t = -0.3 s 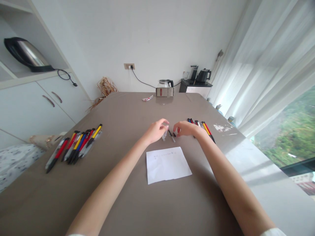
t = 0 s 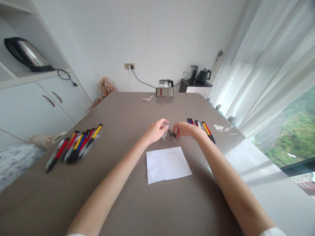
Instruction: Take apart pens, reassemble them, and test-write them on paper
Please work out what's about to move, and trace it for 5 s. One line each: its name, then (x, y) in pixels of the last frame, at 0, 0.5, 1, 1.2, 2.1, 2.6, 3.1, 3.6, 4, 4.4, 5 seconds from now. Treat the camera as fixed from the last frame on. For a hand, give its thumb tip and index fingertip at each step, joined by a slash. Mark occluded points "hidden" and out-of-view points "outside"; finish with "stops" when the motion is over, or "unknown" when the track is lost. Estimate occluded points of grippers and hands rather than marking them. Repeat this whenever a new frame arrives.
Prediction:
black ink refill: (171, 134) (171, 134) (171, 134) (171, 134) (171, 134) (171, 134) (176, 129) (174, 108) (168, 111) (166, 119) (166, 119)
small black pen click piece: (174, 134) (174, 134) (175, 130) (171, 121) hidden hidden hidden hidden hidden hidden hidden
right hand: (178, 137)/(174, 133) (177, 137)/(174, 133) (175, 130)/(176, 131) (173, 119)/(173, 123) (172, 117)/(172, 122) (174, 138)/(177, 139) (179, 135)/(181, 136) (172, 117)/(172, 118) (170, 120)/(168, 121) (172, 123)/(170, 122) (173, 138)/(172, 137)

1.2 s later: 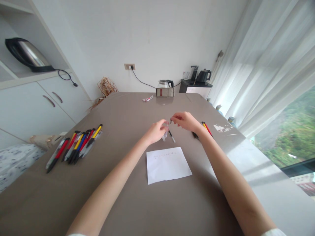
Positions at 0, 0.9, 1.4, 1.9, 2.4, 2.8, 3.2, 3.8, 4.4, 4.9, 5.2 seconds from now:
black ink refill: (171, 134) (171, 134) (171, 134) (176, 129) (175, 108) (168, 111) (166, 119) (166, 119) (165, 120) (168, 121) (169, 122)
small metal pen spring: hidden hidden hidden (171, 134) (171, 134) (171, 134) (171, 134) (171, 135) (171, 131) (173, 112) (176, 109)
right hand: (174, 120)/(173, 123) (172, 117)/(172, 122) (175, 138)/(177, 139) (179, 135)/(181, 136) (173, 117)/(172, 118) (170, 120)/(168, 121) (172, 123)/(170, 122) (173, 138)/(173, 137) (173, 132)/(173, 135) (179, 114)/(173, 113) (182, 110)/(176, 107)

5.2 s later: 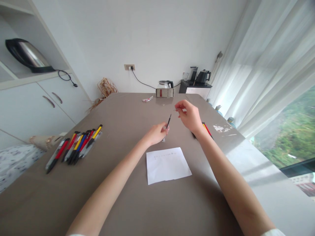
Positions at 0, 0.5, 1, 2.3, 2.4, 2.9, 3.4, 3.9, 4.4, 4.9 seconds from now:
translucent lower pen barrel: (163, 140) (163, 140) (163, 140) (163, 140) (163, 139) (180, 105) (176, 107) (176, 108) (169, 114) (168, 115)
black ink refill: (168, 123) (169, 123) (169, 123) (162, 118) (162, 118) (164, 120) (165, 121) (166, 121) (163, 120) (162, 119)
small metal pen spring: (176, 109) (174, 112) (173, 113) (165, 111) (165, 111) (167, 114) hidden hidden hidden hidden
left hand: (169, 130)/(169, 131) (169, 130)/(169, 131) (169, 130)/(169, 131) (163, 123)/(163, 124) (163, 123)/(163, 124) (164, 126)/(164, 127) (165, 127)/(165, 128) (166, 126)/(166, 127) (165, 122)/(165, 122) (165, 120)/(164, 118)
right hand: (182, 111)/(176, 108) (181, 112)/(175, 111) (181, 114)/(174, 112) (162, 134)/(166, 134) (162, 138)/(165, 138) (178, 108)/(177, 110) (176, 109)/(175, 111) (174, 111)/(174, 112) (169, 116)/(169, 117) (170, 115)/(171, 113)

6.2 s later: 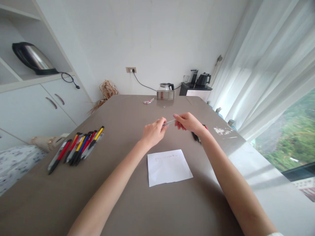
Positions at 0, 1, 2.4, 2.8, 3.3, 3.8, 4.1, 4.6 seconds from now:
translucent lower pen barrel: (171, 122) (170, 121) (172, 123) (172, 122) (173, 121) (171, 117) (172, 119) (181, 117)
left hand: (168, 126)/(166, 124) (167, 126)/(165, 123) (175, 134)/(169, 135) (172, 132)/(169, 134) (172, 132)/(171, 132) (167, 128)/(170, 126) (175, 133)/(175, 129) (197, 143)/(206, 125)
right hand: (175, 116)/(177, 126) (173, 117)/(179, 124) (173, 115)/(178, 125) (174, 114)/(178, 124) (176, 114)/(180, 124) (175, 120)/(171, 111) (173, 119)/(173, 113) (167, 120)/(167, 128)

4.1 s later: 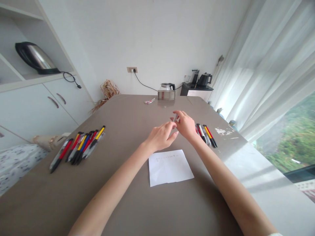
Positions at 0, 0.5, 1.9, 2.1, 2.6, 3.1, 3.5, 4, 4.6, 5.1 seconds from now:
clear upper pen barrel with clip: hidden (193, 114) (182, 142) stops
translucent lower pen barrel: (174, 119) (182, 118) (172, 150) stops
left hand: (177, 133)/(176, 129) (199, 143)/(209, 125) (185, 227)/(177, 177) (183, 230)/(176, 177) (180, 228)/(174, 175) (190, 231)/(174, 176) stops
right hand: (174, 119)/(174, 113) (168, 120)/(168, 128) (161, 154)/(166, 158) stops

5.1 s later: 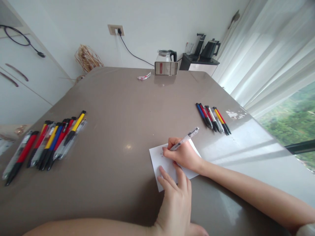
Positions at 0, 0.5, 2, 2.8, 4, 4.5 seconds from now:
clear upper pen barrel with clip: (193, 133) (193, 132) (192, 133) (209, 128) (175, 131) (182, 131)
translucent lower pen barrel: (179, 144) (179, 144) (178, 145) (189, 136) (180, 109) (185, 107)
left hand: outside/(183, 172) outside/(183, 172) (195, 234)/(184, 173) outside/(184, 170) (183, 153)/(183, 106) (191, 145)/(189, 127)
right hand: (167, 150)/(173, 154) (167, 150)/(172, 154) (167, 150)/(173, 153) (174, 139)/(178, 145) (185, 94)/(183, 87) (185, 95)/(180, 99)

